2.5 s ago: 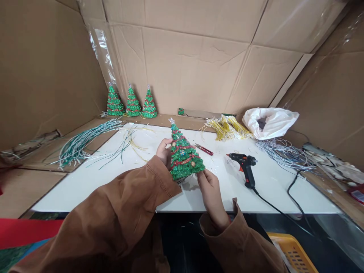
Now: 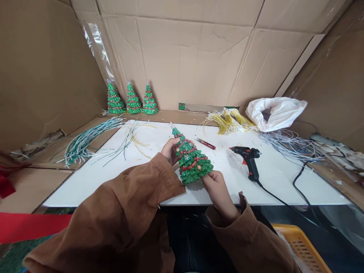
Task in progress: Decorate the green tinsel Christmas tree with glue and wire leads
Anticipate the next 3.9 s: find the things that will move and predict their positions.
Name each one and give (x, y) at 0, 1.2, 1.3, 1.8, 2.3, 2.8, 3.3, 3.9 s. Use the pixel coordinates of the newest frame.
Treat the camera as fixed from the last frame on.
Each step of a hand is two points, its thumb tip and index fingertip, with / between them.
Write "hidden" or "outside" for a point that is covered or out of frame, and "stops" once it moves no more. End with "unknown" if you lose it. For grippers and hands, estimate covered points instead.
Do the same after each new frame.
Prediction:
green tinsel Christmas tree: (190, 158) (191, 160) (191, 160) (191, 160) (190, 160) (183, 154) (173, 148) (181, 151)
translucent white glue stick: hidden hidden hidden hidden hidden hidden (196, 158) (206, 144)
left hand: (181, 139)/(187, 142) (185, 143)/(190, 142) (185, 143)/(190, 143) (183, 144)/(189, 142) (182, 141)/(189, 142) (185, 140)/(182, 134) (172, 134)/(172, 125) (186, 140)/(183, 134)
right hand: (198, 173)/(207, 185) (196, 177)/(190, 173) (196, 178)/(190, 173) (195, 178)/(192, 178) (200, 179)/(209, 190) (212, 185)/(212, 174) (203, 147)/(206, 152) (203, 135)/(197, 131)

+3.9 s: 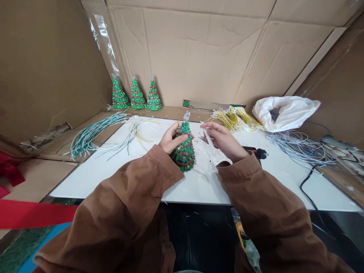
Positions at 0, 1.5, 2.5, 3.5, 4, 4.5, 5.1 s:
translucent white glue stick: (210, 143) (220, 159) (222, 141) (217, 134) (216, 126) (218, 125) (220, 132)
left hand: (190, 137)/(187, 131) (189, 131)/(190, 137) stops
right hand: (207, 132)/(201, 129) (201, 155)/(191, 147) (205, 144)/(194, 143) (202, 139)/(192, 147) (202, 133)/(191, 143) (203, 132)/(193, 142) (200, 137)/(191, 146)

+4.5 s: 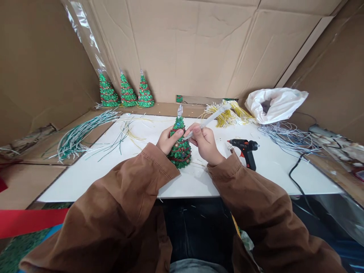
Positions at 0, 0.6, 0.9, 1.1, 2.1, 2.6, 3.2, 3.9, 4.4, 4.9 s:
translucent white glue stick: (208, 120) (211, 126) (210, 124) (227, 125) (203, 139) (202, 138) (206, 138) (218, 131) (213, 135) (213, 126)
right hand: (194, 127)/(185, 138) (191, 133)/(183, 142) (196, 128)/(185, 137) (213, 120)/(200, 122) (186, 143)/(193, 134) (184, 142)/(193, 135) (187, 138)/(193, 133) (198, 125)/(194, 137) (189, 140)/(186, 145) (193, 131)/(186, 144)

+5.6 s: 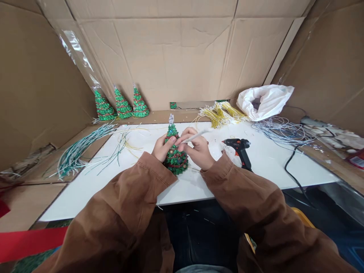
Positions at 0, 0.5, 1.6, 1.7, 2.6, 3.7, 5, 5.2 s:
translucent white glue stick: (195, 136) (190, 142) (192, 137) (192, 137) (192, 136) stops

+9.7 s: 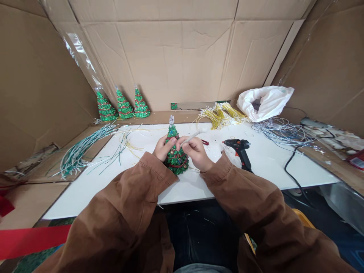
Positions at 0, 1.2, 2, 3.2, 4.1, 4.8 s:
green tinsel Christmas tree: (175, 151) (175, 151) (175, 151) (179, 141) stops
translucent white glue stick: (192, 136) (192, 136) (198, 119) hidden hidden hidden
left hand: (177, 138)/(177, 143) (176, 137)/(177, 143) (178, 138)/(180, 142) (168, 130)/(176, 131) (180, 144)/(172, 135) (141, 136)/(137, 136)
right hand: (182, 144)/(179, 152) (182, 144)/(179, 153) (194, 124)/(191, 135) (183, 140)/(181, 127) (185, 138)/(180, 127) (192, 134)/(187, 128)

